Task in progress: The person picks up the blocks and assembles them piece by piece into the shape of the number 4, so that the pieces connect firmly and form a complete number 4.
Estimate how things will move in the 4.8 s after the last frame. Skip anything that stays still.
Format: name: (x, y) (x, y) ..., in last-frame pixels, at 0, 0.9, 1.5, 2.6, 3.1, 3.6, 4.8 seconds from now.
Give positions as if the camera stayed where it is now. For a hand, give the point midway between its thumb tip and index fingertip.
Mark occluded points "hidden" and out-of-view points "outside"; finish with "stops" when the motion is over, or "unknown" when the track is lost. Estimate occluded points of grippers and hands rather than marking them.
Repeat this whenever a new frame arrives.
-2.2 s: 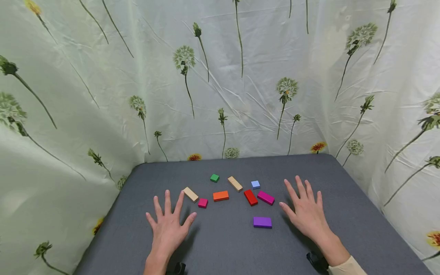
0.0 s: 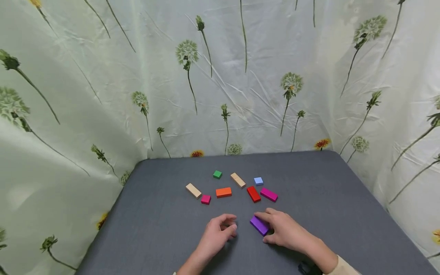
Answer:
purple rectangular block: (259, 225) (243, 233) stops
red rectangular block: (254, 194) (254, 194) (254, 194) (254, 195) (251, 200) (245, 208) (242, 215)
left hand: (235, 225) (241, 236) stops
right hand: (256, 230) (242, 237) (249, 207) (250, 197) (246, 201) (241, 209) (237, 215)

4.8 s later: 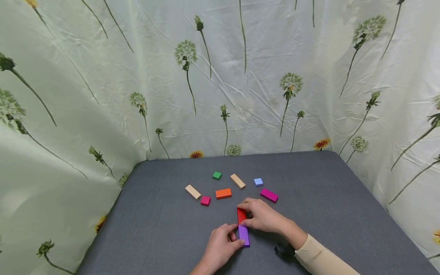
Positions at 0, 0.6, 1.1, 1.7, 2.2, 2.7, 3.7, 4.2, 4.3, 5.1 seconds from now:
light blue square block: (258, 182) (258, 182) (258, 182) (258, 182) (258, 182) (257, 181) (257, 184) (256, 186) (256, 186) (251, 186)
left hand: (240, 237) (240, 237) (240, 237) (239, 237) (237, 228) (244, 232) (247, 236) unknown
right hand: (237, 217) (238, 216) (238, 217) (238, 217) (241, 203) (251, 183) (254, 186) (254, 188) (254, 187) (249, 187)

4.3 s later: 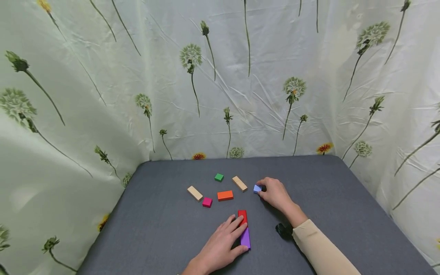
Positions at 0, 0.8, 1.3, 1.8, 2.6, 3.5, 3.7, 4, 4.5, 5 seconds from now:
light blue square block: (258, 189) (253, 188) (247, 192) (242, 200) (241, 207) stops
right hand: (256, 190) (251, 190) (245, 194) (240, 202) (239, 208) (239, 206) (241, 202) (251, 198) (261, 196) (266, 199)

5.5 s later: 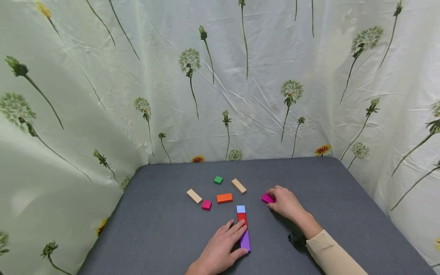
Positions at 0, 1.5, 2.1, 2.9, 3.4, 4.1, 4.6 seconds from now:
magenta rectangular block: (269, 199) (259, 205) (255, 208) (253, 209) (253, 209) (253, 209) (250, 208)
right hand: (266, 202) (255, 206) (251, 210) (250, 210) (249, 210) (250, 209) (249, 220)

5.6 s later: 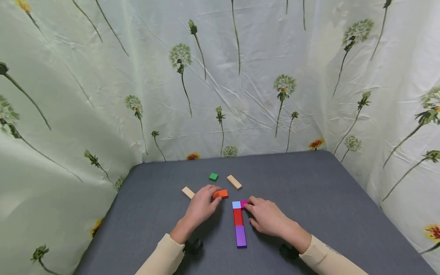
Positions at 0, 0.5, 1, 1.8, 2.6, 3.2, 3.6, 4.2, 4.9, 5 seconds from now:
orange rectangular block: (220, 195) (220, 194) (220, 194) (219, 195) (220, 201) (223, 205) stops
left hand: (220, 196) (221, 193) (220, 196) (219, 196) (220, 203) (223, 208) stops

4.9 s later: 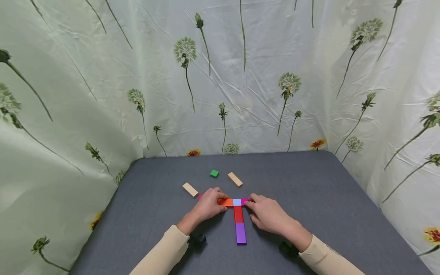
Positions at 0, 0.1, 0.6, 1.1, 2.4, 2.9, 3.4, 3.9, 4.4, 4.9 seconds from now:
plain wooden rectangular block: (235, 180) (235, 180) (235, 180) (235, 180) (238, 179) (236, 181) (234, 186) (235, 188) stops
left hand: (226, 205) (226, 203) (226, 184) (233, 176) (236, 175) (235, 176) (233, 182) (233, 186) stops

